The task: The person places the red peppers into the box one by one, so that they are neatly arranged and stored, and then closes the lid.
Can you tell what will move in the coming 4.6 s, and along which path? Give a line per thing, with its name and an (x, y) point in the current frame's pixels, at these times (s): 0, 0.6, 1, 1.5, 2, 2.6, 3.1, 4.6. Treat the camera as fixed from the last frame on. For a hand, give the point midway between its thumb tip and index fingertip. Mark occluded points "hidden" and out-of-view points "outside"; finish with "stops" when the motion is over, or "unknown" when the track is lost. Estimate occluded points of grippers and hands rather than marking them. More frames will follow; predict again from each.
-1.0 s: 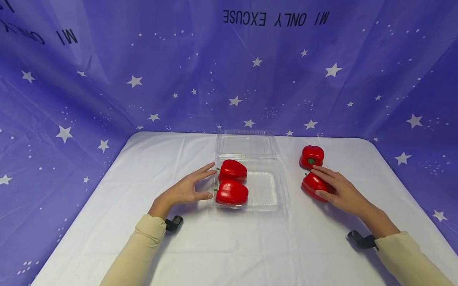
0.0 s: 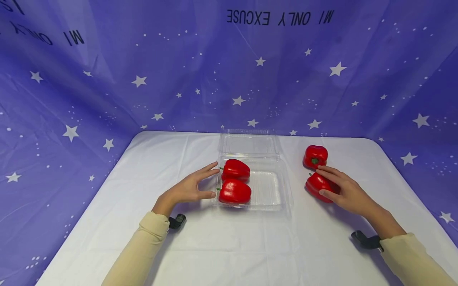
red bell pepper: (321, 187) (323, 191) (323, 192) (318, 190) (311, 187) (303, 184) (287, 184) (269, 179)
right hand: (318, 184) (321, 188) (320, 188) (315, 188) (309, 185) (300, 183) (285, 185) (264, 182)

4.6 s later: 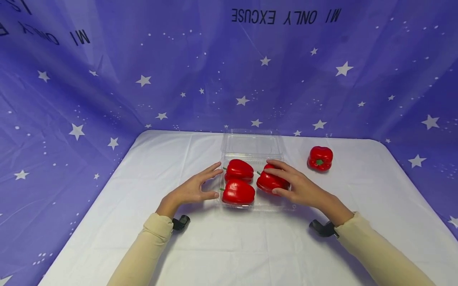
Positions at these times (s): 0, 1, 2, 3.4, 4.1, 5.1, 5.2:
right hand: (268, 183) (266, 182) (266, 177) (271, 177) (350, 177) (332, 158) (328, 157)

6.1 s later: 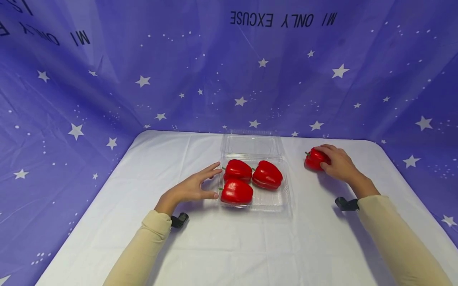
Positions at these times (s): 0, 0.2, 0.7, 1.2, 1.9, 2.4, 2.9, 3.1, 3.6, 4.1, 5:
red bell pepper: (317, 160) (316, 163) (316, 164) (315, 163) (315, 163) (315, 163) (323, 168) (324, 171) (329, 174) (326, 176) (296, 179)
right hand: (318, 157) (317, 159) (316, 161) (316, 159) (316, 159) (315, 160) (322, 166) (323, 168) (327, 173) (324, 174) (294, 181)

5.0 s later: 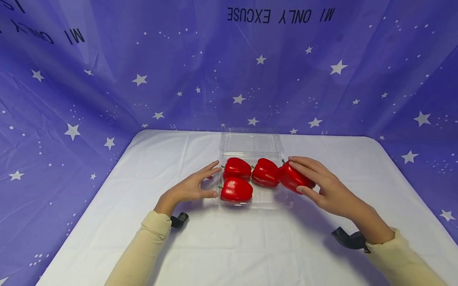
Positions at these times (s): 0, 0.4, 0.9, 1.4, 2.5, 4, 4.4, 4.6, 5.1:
red bell pepper: (296, 176) (269, 184) (270, 184) (270, 187) (270, 191) stops
right hand: (293, 179) (266, 189) (266, 189) (267, 191) (266, 195) (268, 194) (279, 185) (281, 178) (294, 158)

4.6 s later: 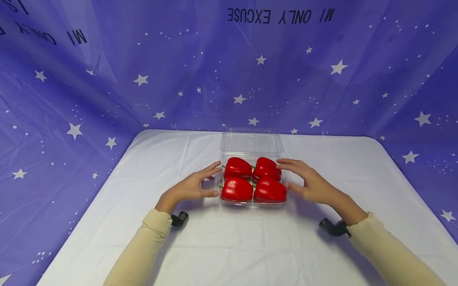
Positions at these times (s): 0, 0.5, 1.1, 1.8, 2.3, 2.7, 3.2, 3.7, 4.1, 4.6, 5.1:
clear plastic clamshell box: (253, 169) (253, 169) (253, 169) (252, 168) (253, 169) (255, 164) (256, 159) stops
left hand: (219, 182) (219, 182) (219, 182) (218, 182) (219, 182) (219, 183) (220, 183) (220, 183) (218, 183) (204, 153) (205, 129)
right hand: (281, 178) (294, 158) (288, 150) (279, 143) (281, 142) (284, 137) (285, 126) stops

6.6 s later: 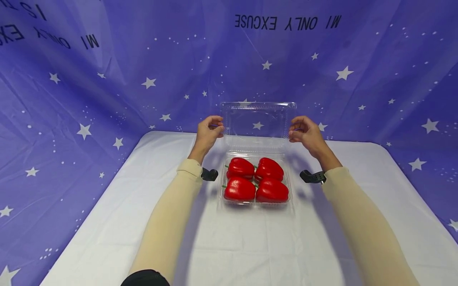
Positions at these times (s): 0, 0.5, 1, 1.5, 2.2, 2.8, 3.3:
left hand: (223, 124) (221, 126) (218, 125) (219, 128) (218, 127) (218, 132) (218, 135)
right hand: (289, 128) (294, 127) (297, 127) (297, 133) (296, 133) (294, 137) (295, 139)

